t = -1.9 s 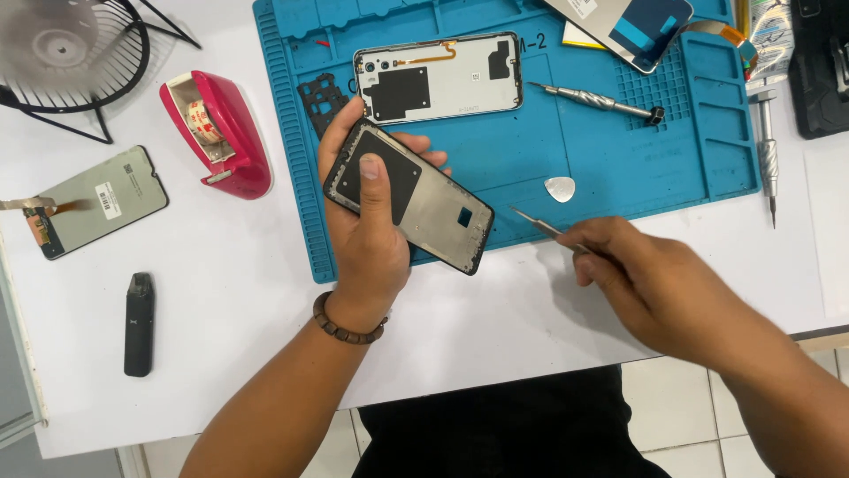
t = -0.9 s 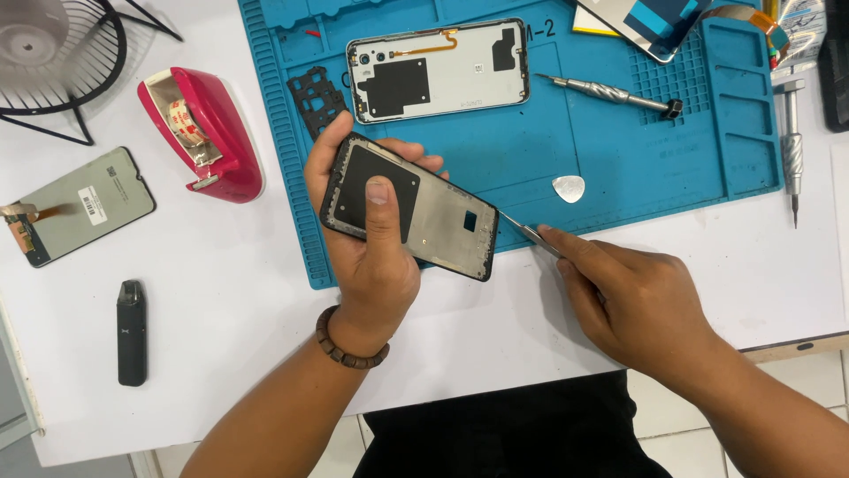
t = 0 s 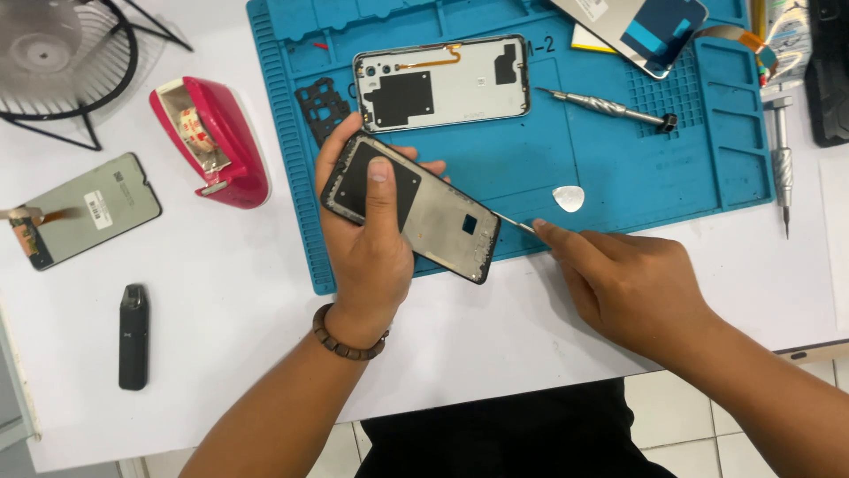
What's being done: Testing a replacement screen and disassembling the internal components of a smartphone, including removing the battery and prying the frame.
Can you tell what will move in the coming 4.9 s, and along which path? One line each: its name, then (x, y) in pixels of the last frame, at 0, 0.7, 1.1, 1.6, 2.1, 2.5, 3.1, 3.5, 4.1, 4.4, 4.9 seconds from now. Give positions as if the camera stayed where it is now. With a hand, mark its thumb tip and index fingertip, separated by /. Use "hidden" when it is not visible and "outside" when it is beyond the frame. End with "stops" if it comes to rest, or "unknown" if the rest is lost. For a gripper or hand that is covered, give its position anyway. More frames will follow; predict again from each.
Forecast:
gray phone midframe with black rim: (411, 208) (417, 214) (418, 212) (417, 213) (417, 212) (417, 213) (419, 212) (420, 218) (422, 224) (419, 224) (419, 230)
metal tweezers: (533, 232) (524, 219) (532, 230) (528, 229) (528, 229) (528, 229) (519, 224) (513, 223) (493, 209) (488, 204) (478, 202)
left hand: (377, 166)/(360, 120) (394, 174)/(375, 124) (378, 169)/(368, 122) (380, 167)/(370, 122) (379, 167)/(369, 122) (380, 167)/(370, 122) (384, 169)/(370, 124) (385, 174)/(370, 125) (392, 191)/(374, 130) (390, 204)/(372, 132) (377, 212)/(371, 129)
right hand: (569, 251)/(542, 227) (554, 243)/(532, 218) (560, 249)/(541, 225) (557, 253)/(538, 226) (554, 255)/(537, 227) (555, 256)/(537, 227) (547, 245)/(528, 223) (543, 243)/(523, 220) (526, 234)/(503, 209) (522, 232)/(498, 208) (510, 226)/(487, 201)

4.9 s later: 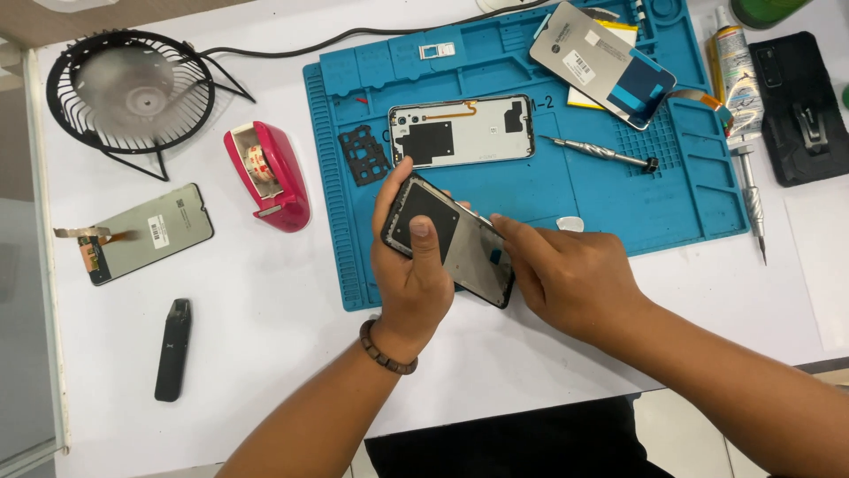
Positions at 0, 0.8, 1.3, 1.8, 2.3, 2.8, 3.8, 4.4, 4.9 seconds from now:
gray phone midframe with black rim: (448, 240) (452, 246) (451, 245) (448, 249) (450, 249) (455, 266) (451, 294) (503, 310) (435, 227)
metal tweezers: (492, 226) (477, 212) (490, 219) (494, 230) (473, 209) (561, 199) (591, 290) (560, 207) (543, 273)
left hand: (419, 221)/(409, 162) (422, 231)/(403, 162) (423, 235)/(401, 165) (426, 234)/(403, 161) (424, 240)/(400, 161) (391, 252)/(410, 160) (320, 339)/(378, 202) (512, 289)/(539, 238) (438, 204)/(364, 151)
right hand: (521, 247)/(501, 225) (507, 229)/(482, 214) (513, 235)/(491, 220) (521, 240)/(497, 223) (498, 224)/(477, 209) (566, 217)/(553, 195) (565, 303)/(543, 295) (562, 235)/(541, 190) (568, 293)/(557, 267)

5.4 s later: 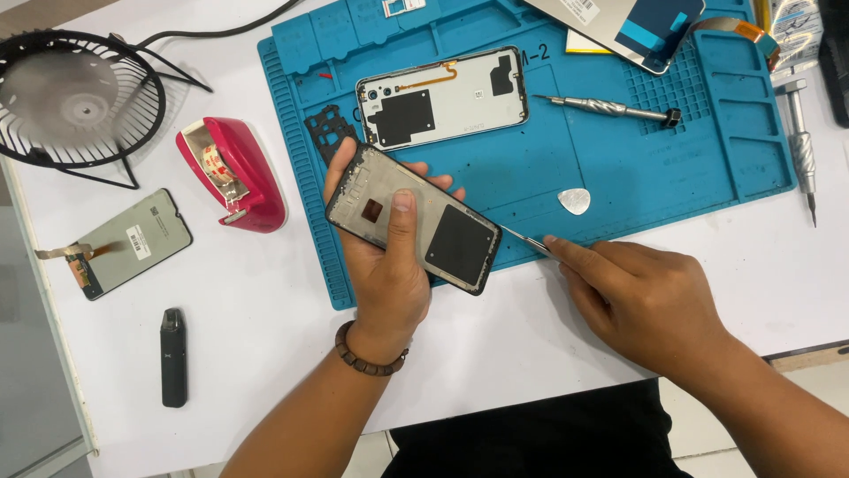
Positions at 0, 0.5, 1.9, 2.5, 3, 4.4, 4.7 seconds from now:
gray phone midframe with black rim: (414, 219) (413, 220) (413, 218) (413, 220) (412, 226) (407, 236) (406, 246)
metal tweezers: (543, 248) (541, 249) (543, 249) (533, 240) (522, 238) (468, 214) (446, 201)
left hand: (404, 195)/(353, 144) (406, 192)/(354, 145) (408, 194)/(353, 148) (407, 195)/(352, 149) (402, 198)/(348, 152) (408, 218)/(355, 161) (407, 226)/(345, 162)
right hand: (575, 260)/(555, 243) (573, 262)/(553, 244) (575, 263)/(553, 243) (561, 255)/(541, 236) (554, 253)/(534, 232) (496, 228)/(476, 220) (476, 212)/(455, 206)

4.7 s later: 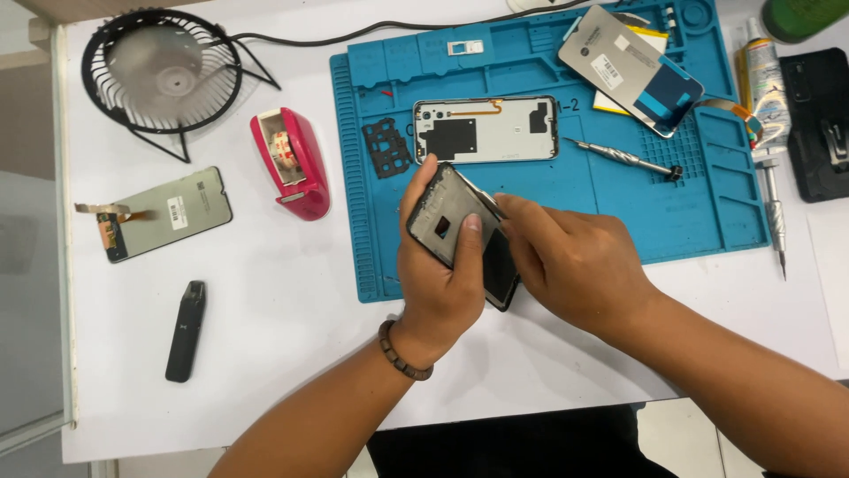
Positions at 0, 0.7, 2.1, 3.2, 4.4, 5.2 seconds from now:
gray phone midframe with black rim: (464, 236) (500, 284) (513, 298) (538, 337) (456, 274) (515, 310)
metal tweezers: (495, 207) (545, 203) (576, 216) (642, 218) (597, 260) (624, 225)
left hand: (467, 219)/(425, 157) (519, 249)/(522, 218) (535, 271)/(538, 231) (538, 289)/(571, 288) (396, 330)/(406, 174) (598, 330)/(591, 246)
right hand: (520, 220)/(503, 212) (585, 204)/(558, 197) (615, 215)/(598, 205) (613, 234)/(609, 208) (559, 300)/(550, 292) (600, 253)/(580, 248)

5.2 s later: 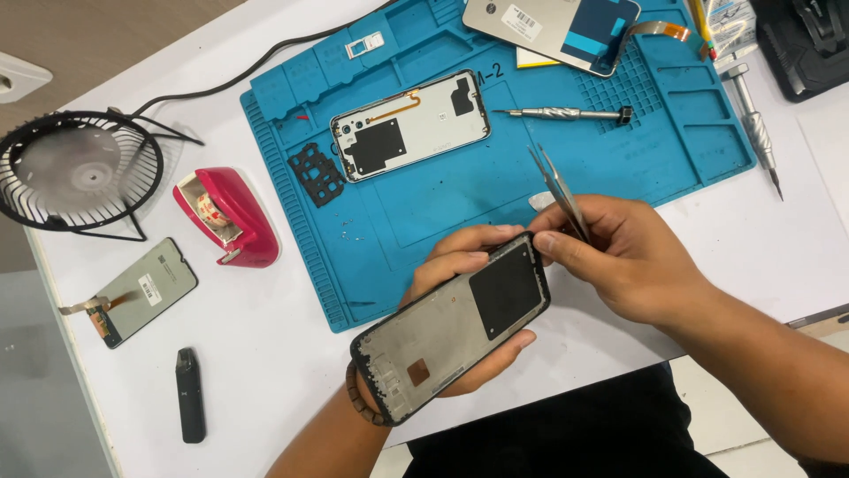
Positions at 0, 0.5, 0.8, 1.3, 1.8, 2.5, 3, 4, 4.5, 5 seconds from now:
gray phone midframe with black rim: (451, 328) (452, 285) (452, 287) (462, 299) (463, 299) (464, 302) (464, 301) (455, 290) stops
metal tweezers: (564, 199) (558, 244) (544, 245) (548, 252) (549, 254) (549, 252) (548, 253) (532, 243) (530, 242) (528, 237)
left hand: (529, 339)/(488, 259) (525, 298)/(470, 214) (529, 296)/(466, 215) (532, 300)/(469, 225) (532, 300)/(471, 224) (532, 298)/(472, 226) (532, 297)/(470, 226) (529, 285)/(462, 220) stops
right hand: (543, 236)/(525, 233) (587, 263)/(568, 232) (576, 267)/(555, 236) (574, 272)/(555, 244) (576, 272)/(556, 246) (576, 268)/(553, 244) (575, 270)/(553, 245) (563, 267)/(541, 239) (562, 265)/(536, 237) (556, 257)/(532, 231)

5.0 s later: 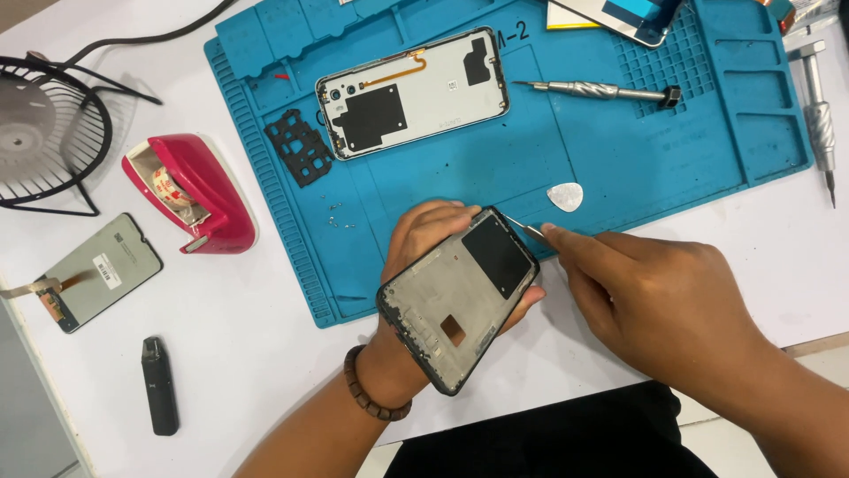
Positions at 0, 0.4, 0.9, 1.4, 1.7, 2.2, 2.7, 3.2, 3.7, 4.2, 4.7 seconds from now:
gray phone midframe with black rim: (458, 300) (449, 291) (427, 265) (425, 263) (426, 264) (426, 263) (427, 267) (444, 287) (450, 288) (449, 289) (438, 307)
metal tweezers: (543, 236) (536, 229) (529, 223) (529, 224) (532, 226) (528, 222) (531, 225) (535, 234) (539, 238) (543, 248) (570, 227)
left hand: (540, 298)/(470, 221) (534, 295)/(466, 215) (512, 290)/(455, 204) (510, 291)/(459, 209) (511, 290)/(459, 208) (509, 292)/(456, 207) (510, 295)/(458, 207) (522, 303)/(461, 213) (528, 301)/(468, 214) (529, 301)/(471, 214) (532, 325)/(463, 226)
right hand: (574, 261)/(549, 230) (570, 249)/(545, 225) (562, 251)/(538, 221) (567, 245)/(537, 222) (568, 249)/(542, 223) (567, 247)/(536, 219) (566, 250)/(541, 222) (566, 257)/(539, 226) (569, 267)/(541, 229) (576, 281)/(551, 243) (597, 255)/(584, 218)

